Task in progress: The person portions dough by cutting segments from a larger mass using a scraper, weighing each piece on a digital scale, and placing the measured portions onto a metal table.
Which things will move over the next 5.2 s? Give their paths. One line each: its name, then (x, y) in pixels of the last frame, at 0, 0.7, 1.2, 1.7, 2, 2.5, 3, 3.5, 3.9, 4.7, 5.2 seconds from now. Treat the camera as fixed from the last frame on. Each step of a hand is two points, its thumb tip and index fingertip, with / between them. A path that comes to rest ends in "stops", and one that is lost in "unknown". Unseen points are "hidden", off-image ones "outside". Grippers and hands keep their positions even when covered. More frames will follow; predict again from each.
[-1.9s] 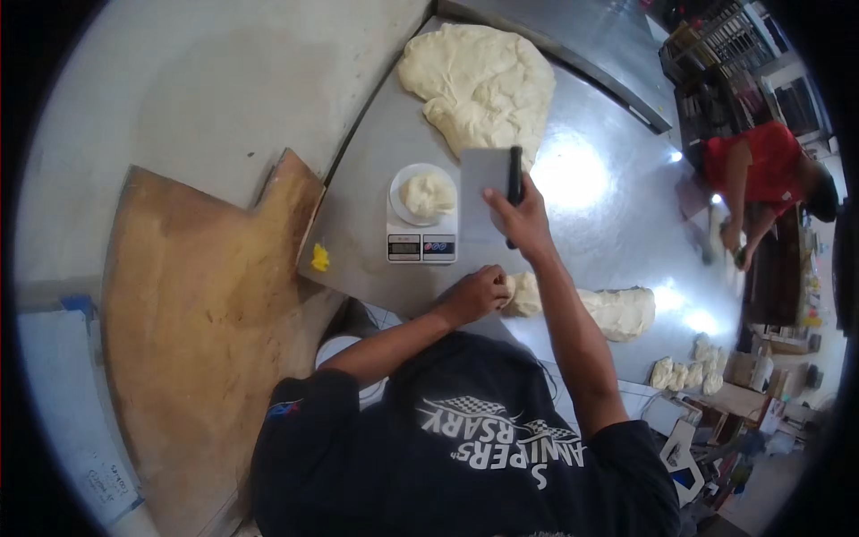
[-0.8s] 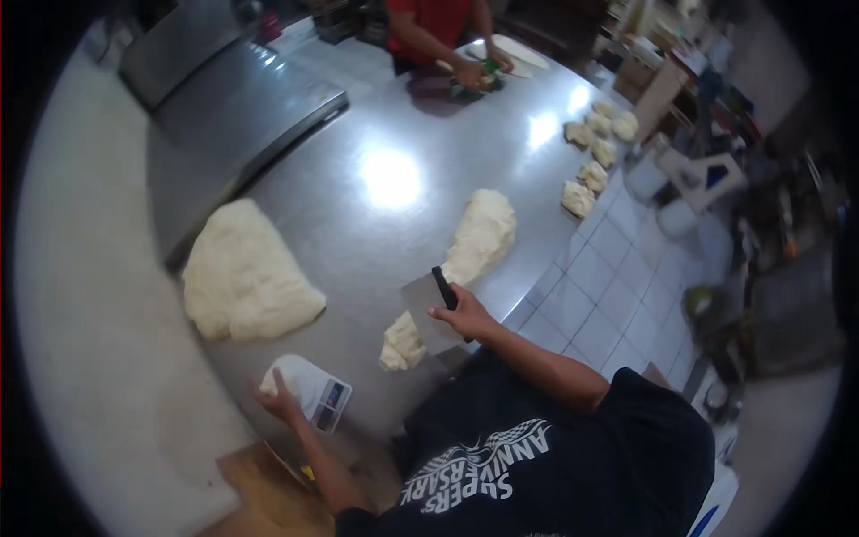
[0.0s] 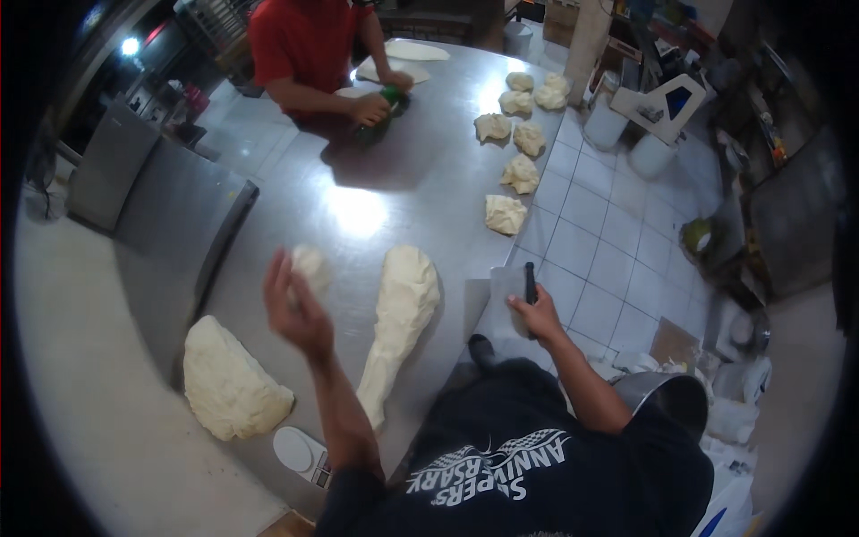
metal dough scraper with black handle: (511, 299) (483, 306) (377, 376) (366, 383) (378, 392) (377, 390) (372, 382) (383, 389) (369, 399) (373, 386) (372, 374)
long strip of dough: (399, 320) (399, 320) (389, 339) (377, 345) stops
dough portion: (309, 273) (472, 162) stops
dough portion: hidden hidden hidden (344, 430) (323, 453) (271, 462) (274, 468) stops
left hand: (294, 275)/(285, 254) (424, 341)/(400, 321) (398, 406)/(360, 397) (381, 414)/(358, 405) (355, 434)/(339, 426) (297, 451)/(281, 441) (395, 395)/(383, 391) (384, 407)/(378, 409) (316, 436)/(306, 437) (305, 448)/(279, 454) (380, 402)/(371, 390)
right hand: (510, 298)/(518, 291) (481, 309)/(486, 298) (379, 379)/(377, 361) (375, 393)/(372, 374) (370, 395)/(373, 379) (373, 394)/(373, 378) (366, 386)/(370, 381) (386, 391)/(380, 375) (372, 404)/(374, 387) (364, 391)/(366, 376) (367, 379)/(368, 366)

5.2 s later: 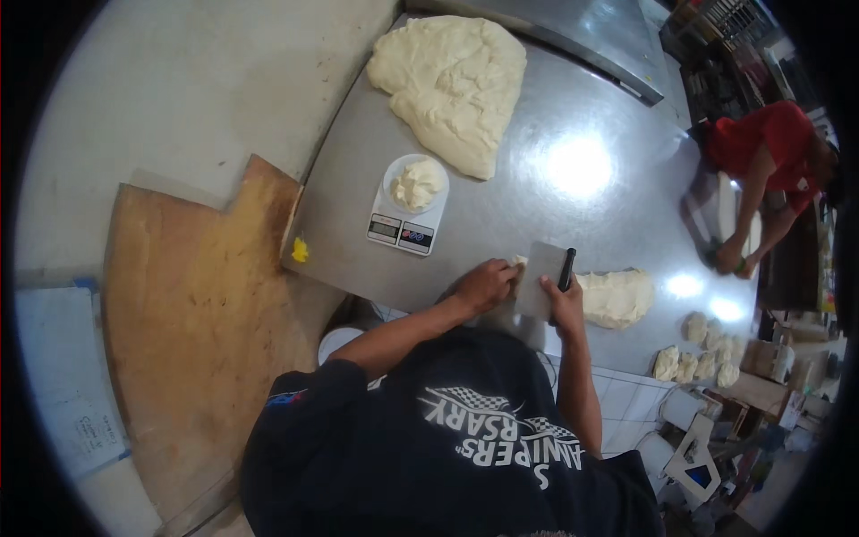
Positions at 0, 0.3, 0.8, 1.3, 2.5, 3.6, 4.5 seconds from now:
metal dough scraper with black handle: (545, 279) (543, 280) (520, 283) (530, 266) (516, 285) (527, 278) (552, 304)
left hand: (505, 285)/(515, 272) (508, 281)/(513, 271) (499, 276)/(498, 271) (435, 197)/(428, 180) (494, 278)/(490, 269) (426, 215)/(420, 173) (500, 286)/(500, 268)
right hand: (543, 277)/(549, 270) (540, 278)/(547, 274) (515, 278)/(528, 276) (527, 261)/(536, 258) (512, 285)/(524, 280) (525, 277)/(539, 275) (550, 301)/(560, 300)

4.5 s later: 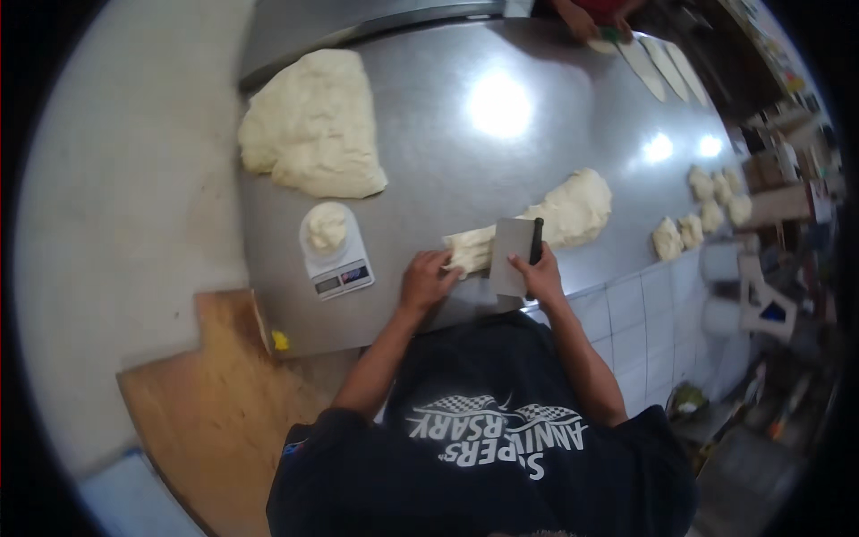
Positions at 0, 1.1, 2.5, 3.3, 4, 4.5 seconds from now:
metal dough scraper with black handle: (515, 256) (488, 260) (619, 303) (565, 250) (506, 223) (497, 229)
long strip of dough: (548, 224) (548, 224) (548, 224) (555, 218) (568, 210) (568, 210)
dough portion: (325, 227) (343, 217) (678, 198) stops
dough portion: hidden hidden hidden hidden (484, 244) (467, 246)
left hand: (458, 269)/(449, 254) (362, 229)/(334, 204) (659, 227)/(655, 197) (503, 271)/(487, 226) (497, 272)/(476, 222) (460, 261)/(452, 238)
right hand: (510, 256)/(522, 248) (486, 263)/(502, 253) (623, 303)/(626, 306) (564, 252)/(574, 240) (506, 233)/(519, 218) (499, 236)/(508, 223)

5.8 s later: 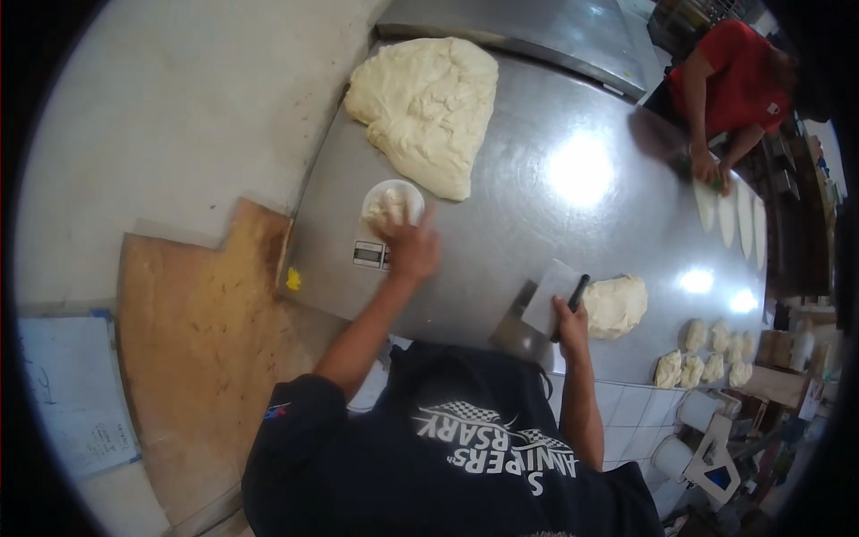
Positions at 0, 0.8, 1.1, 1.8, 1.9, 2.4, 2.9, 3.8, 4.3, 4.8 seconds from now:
metal dough scraper with black handle: (556, 298) (554, 311) (541, 302) (550, 302) (562, 302) (560, 319) (546, 311) (546, 297) (546, 303) (562, 304)
left hand: (434, 230)/(428, 206) (531, 316)/(527, 309) (527, 312)/(520, 311) (459, 245)/(450, 224) (516, 293)/(517, 285) (538, 311)/(534, 306) (523, 308)/(520, 300) (474, 261)/(474, 251) (382, 221)/(377, 207) (499, 282)/(505, 267)
right hand: (557, 296)/(559, 291) (554, 320)/(573, 309) (541, 317)/(559, 308) (544, 301)/(550, 294) (557, 300)/(566, 294) (557, 323)/(569, 314) (542, 311)/(556, 304) (541, 296)/(552, 291) (542, 300)/(554, 297) (559, 301)/(570, 301)

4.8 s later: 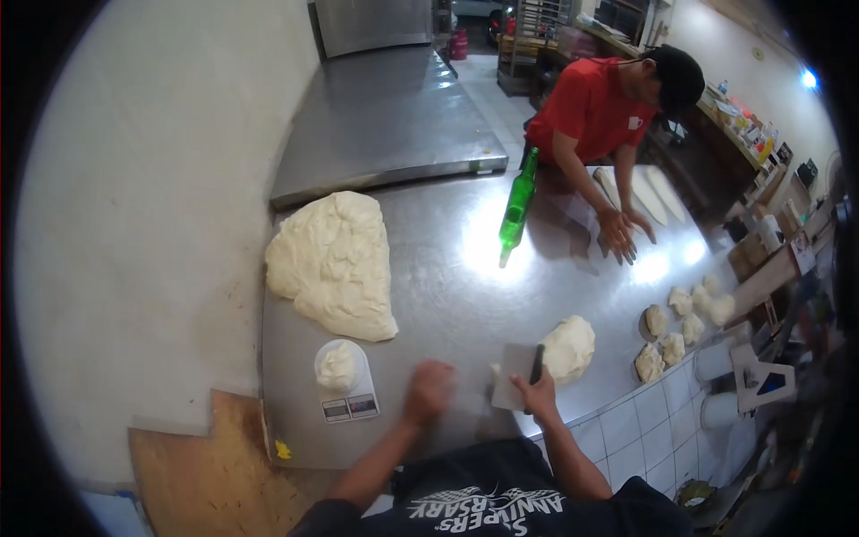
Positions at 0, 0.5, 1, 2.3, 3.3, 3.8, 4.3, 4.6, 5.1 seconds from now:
metal dough scraper with black handle: (518, 376) (543, 373) (521, 372) (622, 414) (527, 361) (538, 370) (587, 330) (588, 328) (555, 353)
long strip of dough: (562, 352) (562, 352) (562, 352) (562, 352) (562, 352) (562, 352) (562, 352) (562, 352) (532, 375)
dough portion: (337, 367) (337, 367) (344, 359) (624, 327) stops
dough portion: hidden hidden hidden hidden (517, 376) (408, 357) (343, 359) (338, 365) (338, 365)
left hand: (455, 386)/(453, 373) (435, 402)/(423, 371) (361, 377)/(338, 354) (619, 368)/(617, 350) (514, 398)/(513, 368) (413, 368)/(398, 342) (345, 370)/(331, 345) (469, 402)/(467, 381) (519, 417)/(498, 377)
right hand: (514, 375)/(524, 369) (537, 372)/(548, 368) (518, 372)/(532, 364) (621, 408)/(625, 409) (530, 374)/(541, 361) (536, 366)/(535, 357) (587, 320)/(587, 321) (588, 317)/(582, 323) (561, 338)/(540, 346)

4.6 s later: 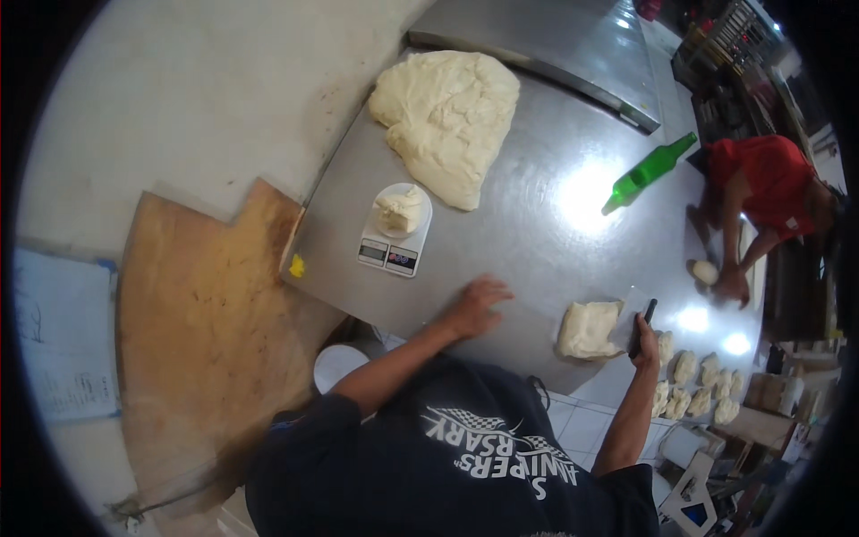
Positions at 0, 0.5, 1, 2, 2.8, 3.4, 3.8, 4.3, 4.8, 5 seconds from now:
metal dough scraper with black handle: (634, 324) (612, 325) (617, 328) (464, 284) (484, 299) (463, 296) (451, 288) (478, 298) (474, 302) (469, 300)
long strip of dough: (591, 330) (573, 330) (532, 301) (517, 294) stops
left hand: (498, 315)/(509, 295) (529, 359)/(537, 309) (481, 298)/(467, 252) (420, 232)/(419, 217) (461, 289)/(460, 280) (447, 291)/(446, 284) (416, 237)/(415, 227) (452, 295)/(458, 277) (451, 289)/(450, 283) (447, 287)/(446, 281)
right hand: (640, 314)/(630, 315) (626, 315)/(604, 309) (627, 319)/(614, 312) (463, 293)/(482, 286) (479, 300)/(491, 290) (459, 306)/(479, 295) (448, 299)/(470, 291) (473, 298)/(484, 288) (468, 303)/(484, 298) (463, 299)/(479, 296)

